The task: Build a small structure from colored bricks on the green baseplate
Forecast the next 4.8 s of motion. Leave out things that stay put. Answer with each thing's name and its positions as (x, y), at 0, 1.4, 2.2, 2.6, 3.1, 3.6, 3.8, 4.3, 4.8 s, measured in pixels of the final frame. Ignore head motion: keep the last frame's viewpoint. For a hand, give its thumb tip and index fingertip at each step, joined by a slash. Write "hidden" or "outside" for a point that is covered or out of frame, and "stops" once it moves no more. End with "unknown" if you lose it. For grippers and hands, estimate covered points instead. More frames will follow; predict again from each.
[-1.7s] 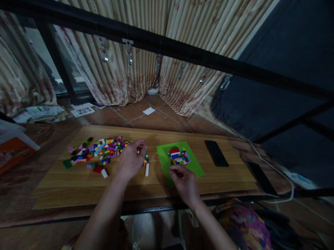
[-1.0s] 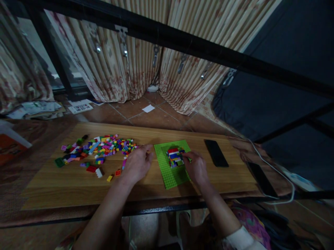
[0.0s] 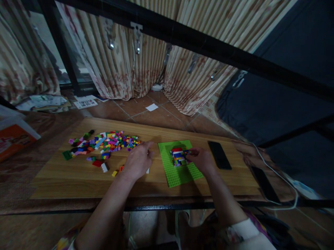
small red brick: hidden hidden hidden hidden (161, 152) (182, 172) (183, 173) (187, 159) (186, 157)
left hand: (151, 152)/(154, 144) (128, 134)/(129, 129) (119, 132)/(119, 127) (119, 131)/(118, 126) (162, 150)/(165, 157) (183, 175)/(184, 178) (182, 175)/(184, 180) (178, 167)/(178, 171) (176, 168)/(178, 172)
right hand: (187, 156)/(188, 152) (150, 160)/(144, 160) (145, 157)/(142, 158) (133, 152)/(132, 153) (165, 152)/(164, 152) (185, 174)/(184, 174) (186, 173)/(183, 175) (188, 158)/(188, 157) (187, 157)/(188, 156)

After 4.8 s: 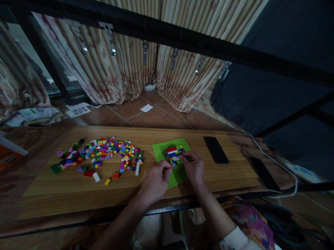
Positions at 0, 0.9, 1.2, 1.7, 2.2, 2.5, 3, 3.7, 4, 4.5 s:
left hand: (170, 170)/(173, 173) (171, 171)/(173, 174) (172, 171)/(174, 174) (173, 169)/(174, 170) (175, 170)/(179, 170) (173, 168)/(175, 166) (168, 167)/(167, 157) (171, 170)/(172, 159) (172, 171)/(174, 161) unknown
right hand: (182, 156)/(182, 155) (180, 154)/(183, 155) (179, 154)/(183, 155) (185, 166)/(182, 164) (178, 171)/(176, 169) (182, 155)/(179, 155) (178, 155)/(176, 154) (179, 157)/(174, 156) (180, 158)/(173, 158) (176, 173)/(171, 169)

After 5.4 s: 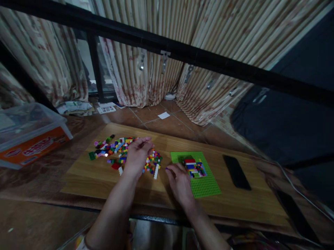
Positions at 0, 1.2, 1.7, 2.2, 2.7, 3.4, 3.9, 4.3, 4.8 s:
left hand: (155, 142)/(153, 140) (181, 171)/(183, 168) (180, 172)/(183, 168) (180, 173)/(183, 170) (179, 171)/(182, 168) (140, 137)/(140, 134) (137, 138)/(138, 134) stops
right hand: (170, 171)/(166, 171) (202, 171)/(196, 168) (201, 178)/(198, 170) (200, 175)/(196, 168) (203, 175)/(198, 167) (167, 186)/(162, 180) (152, 173)/(152, 166) (145, 172)/(142, 163) (141, 171)/(142, 165)

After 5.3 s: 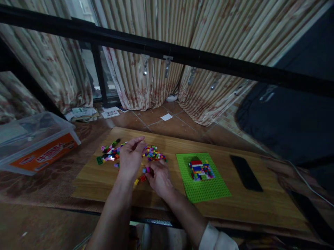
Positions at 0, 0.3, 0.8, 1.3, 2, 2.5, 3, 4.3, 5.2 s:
magenta brick: (149, 169) (157, 170) (211, 184) (214, 176) (210, 173) stops
left hand: (147, 142)/(144, 138) (154, 143)/(150, 140) (195, 175)/(196, 173) (211, 191)/(209, 176) (215, 194)/(207, 174) (215, 196)/(207, 175) (216, 195)/(209, 175) (218, 191)/(210, 175) (213, 190)/(208, 173)
right hand: (147, 174)/(145, 170) (155, 173)/(150, 167) (215, 188)/(208, 181) (216, 179)/(212, 176) (214, 177)/(209, 172) (213, 177)/(212, 175) (214, 177)/(212, 177) (213, 173)/(213, 174) (213, 171)/(212, 171)

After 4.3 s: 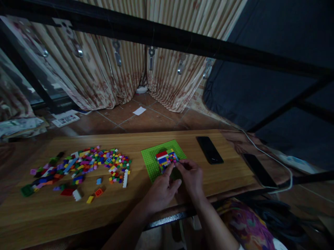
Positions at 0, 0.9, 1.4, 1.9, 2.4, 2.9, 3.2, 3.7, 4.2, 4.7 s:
light blue brick: (99, 181) (99, 181) (99, 181) (99, 181) (99, 181) (99, 181) (117, 177) (147, 171) (176, 165) (171, 162)
orange-red square brick: (99, 192) (99, 192) (99, 192) (99, 192) (99, 192) (99, 192) (100, 199) (96, 202) (93, 206) (93, 206)
left hand: (180, 181)/(175, 165) (176, 181)/(172, 164) (115, 151)/(115, 143) (69, 154)/(74, 148) (68, 155)/(73, 149) (48, 158)/(53, 151) (46, 157)/(51, 151) (117, 159)/(119, 152) (167, 179)/(169, 167) (172, 181)/(172, 163)
right hand: (177, 162)/(179, 162) (176, 161)/(178, 160) (165, 185)/(165, 184) (120, 189)/(115, 185) (119, 183)/(116, 183) (108, 185)/(102, 182) (96, 186)/(94, 185) (145, 184)/(144, 181) (177, 170)/(176, 166) (174, 165)/(173, 163)

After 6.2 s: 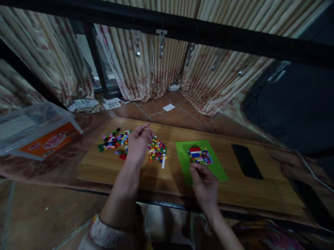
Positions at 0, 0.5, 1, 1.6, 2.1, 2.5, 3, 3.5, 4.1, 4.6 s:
small orange brick: (151, 158) (150, 159) (155, 159) (197, 172) (204, 172) (203, 172) (209, 163) (205, 161) hidden hidden
left hand: (153, 129)/(152, 126) (140, 128)/(140, 124) (151, 133)/(151, 132) (198, 172)/(198, 175) (205, 172)/(205, 175) (204, 170)/(204, 172) (199, 168)/(199, 170) (195, 168)/(198, 162) stops
right hand: (193, 167)/(192, 166) (153, 163)/(151, 159) (158, 160)/(154, 159) (199, 174)/(198, 171) (207, 172)/(203, 176) (206, 170)/(203, 173) (213, 165)/(211, 166) (208, 161)/(209, 162) (206, 160)/(209, 158) (204, 173)/(202, 168)

